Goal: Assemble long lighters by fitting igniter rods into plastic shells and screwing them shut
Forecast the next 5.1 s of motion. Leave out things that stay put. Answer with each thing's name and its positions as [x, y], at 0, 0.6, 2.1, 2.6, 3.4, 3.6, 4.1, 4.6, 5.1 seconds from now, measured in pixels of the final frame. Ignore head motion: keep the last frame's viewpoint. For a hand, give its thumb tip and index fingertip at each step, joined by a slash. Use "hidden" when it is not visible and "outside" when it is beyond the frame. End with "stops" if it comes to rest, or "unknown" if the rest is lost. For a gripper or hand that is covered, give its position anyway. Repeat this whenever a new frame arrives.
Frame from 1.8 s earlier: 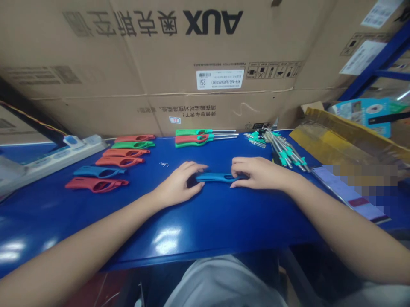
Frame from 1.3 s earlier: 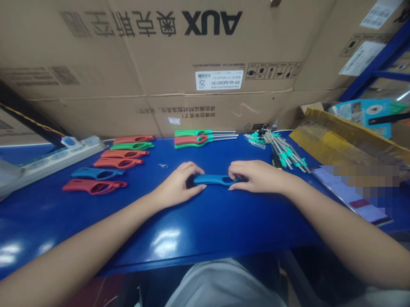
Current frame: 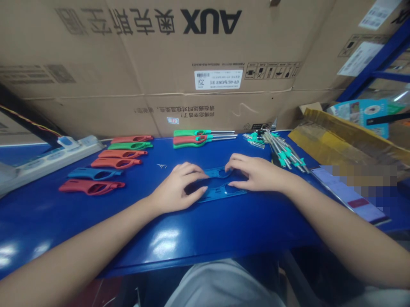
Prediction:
blue plastic lighter shell half (cover): [210, 174] [209, 175] [200, 171] stops
blue plastic lighter shell half (base): [217, 193] [212, 191] [214, 186] [203, 184] stops
metal igniter rod with green collar and wires: hidden hidden hidden hidden [276, 148] [265, 153] [236, 170] [233, 171] [233, 172]
left hand: [205, 188]/[210, 179] [200, 188]/[210, 181] [207, 195]/[215, 184] [205, 192]/[210, 182] [199, 192]/[201, 185] [194, 190]/[195, 184] [199, 179]/[196, 172] [199, 167]/[198, 168] [202, 176]/[200, 176]
right hand: [231, 184]/[227, 174] [229, 184]/[227, 182] [226, 176]/[223, 174] [274, 147]/[278, 144] [269, 135]/[273, 134] [249, 151]/[252, 150] [226, 172]/[227, 172] [228, 176]/[226, 175] [229, 174]/[227, 174]

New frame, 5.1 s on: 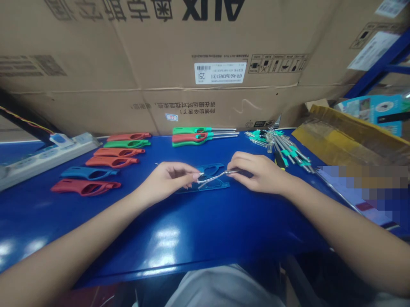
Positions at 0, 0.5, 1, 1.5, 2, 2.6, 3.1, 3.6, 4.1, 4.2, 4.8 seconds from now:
metal igniter rod with green collar and wires: [235, 172] [235, 178] [236, 181] [235, 183] [232, 183] stops
left hand: [202, 177]/[200, 176] [200, 181]/[202, 178] [199, 185]/[204, 183] [200, 185]/[204, 183] [200, 184]/[203, 183] [202, 186]/[204, 187] [204, 185]/[207, 183] [202, 185]/[209, 183] [201, 181]/[204, 183] [201, 181]/[204, 183] [202, 185]/[205, 186]
right hand: [230, 175]/[228, 174] [229, 182]/[228, 182] [233, 183]/[228, 186] [234, 184]/[232, 188] [226, 186]/[220, 180] [222, 186]/[222, 187] [223, 187]/[222, 187] stops

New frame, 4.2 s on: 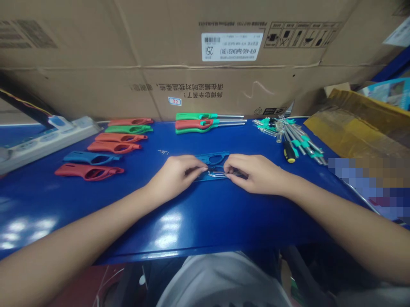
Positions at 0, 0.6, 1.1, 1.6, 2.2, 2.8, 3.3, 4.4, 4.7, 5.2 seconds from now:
blue plastic lighter shell half (base): [209, 174] [209, 174] [213, 173] [213, 174] [215, 179] stops
left hand: [206, 169]/[209, 171] [206, 173]/[209, 175] [206, 180]/[213, 169] [203, 182]/[212, 174] [212, 185]/[220, 171] [214, 187]/[222, 177] [211, 187]/[220, 179] [210, 190]/[222, 188] stops
right hand: [231, 175]/[229, 176] [231, 175]/[229, 175] [231, 176]/[228, 176] [228, 182]/[229, 181] [229, 174]/[226, 176] [229, 174]/[228, 180] [233, 187]/[230, 187] [234, 180]/[233, 184] [238, 179]/[234, 182] [239, 179]/[235, 183]

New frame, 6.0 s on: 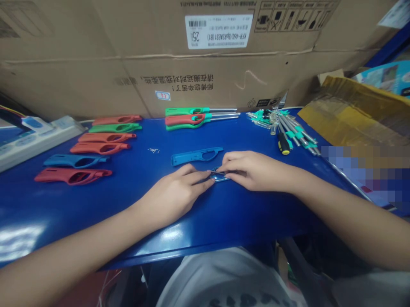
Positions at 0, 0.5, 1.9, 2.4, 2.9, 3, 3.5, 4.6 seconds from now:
blue plastic lighter shell half (base): [213, 177] [209, 177] [211, 176] [214, 173] [211, 170] stops
metal igniter rod with green collar and wires: [240, 171] [237, 170] [249, 163] stops
left hand: [202, 189]/[215, 181] [201, 187]/[214, 180] [202, 187]/[214, 180] [201, 189]/[213, 180] [198, 180]/[209, 176] [200, 181]/[209, 177] [199, 180]/[209, 175] [202, 177]/[211, 174]
right hand: [227, 175]/[217, 176] [226, 174]/[219, 175] [221, 185]/[220, 188] [233, 159]/[226, 156] [288, 123]/[279, 123] [284, 121]/[277, 120] [265, 128]/[264, 126] [260, 126]/[254, 124]

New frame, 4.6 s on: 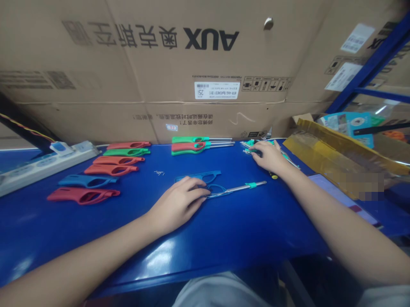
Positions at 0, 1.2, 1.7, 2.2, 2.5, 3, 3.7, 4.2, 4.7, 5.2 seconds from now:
blue plastic lighter shell half (base): [211, 190] [212, 193] [210, 193] [209, 194] [207, 194] [205, 196] [203, 198] stops
small green plastic trigger: [247, 151] [241, 175] [236, 178] [234, 175] [234, 177] [222, 183] [212, 193] stops
left hand: [203, 198]/[211, 195] [210, 207]/[209, 207] [207, 201]/[207, 203] [207, 202]/[206, 203] [208, 199]/[208, 194] [206, 202]/[208, 192] [208, 203]/[208, 194] stops
right hand: [253, 153]/[248, 151] [238, 166]/[240, 170] [240, 173]/[241, 177] [236, 175]/[234, 173] [232, 171]/[233, 169] [226, 184]/[229, 183] [221, 193]/[221, 196] [223, 194]/[222, 198] [221, 196]/[221, 201] [223, 196]/[223, 201]

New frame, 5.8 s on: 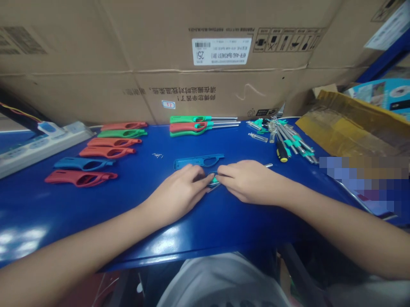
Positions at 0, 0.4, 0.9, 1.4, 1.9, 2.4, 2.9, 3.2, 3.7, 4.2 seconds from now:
left hand: [209, 189]/[215, 178] [208, 188]/[216, 174] [210, 190]/[216, 175] [211, 185]/[211, 182] [207, 183]/[212, 172] [205, 187]/[214, 179] [207, 187]/[216, 185] stops
right hand: [226, 186]/[221, 183] [229, 180]/[222, 179] [223, 186]/[212, 173] [233, 181]/[230, 180] [237, 179]/[236, 181] [225, 184]/[219, 179] [225, 179]/[221, 180] [227, 174]/[224, 174] [254, 141]/[251, 135] [257, 141]/[253, 135]

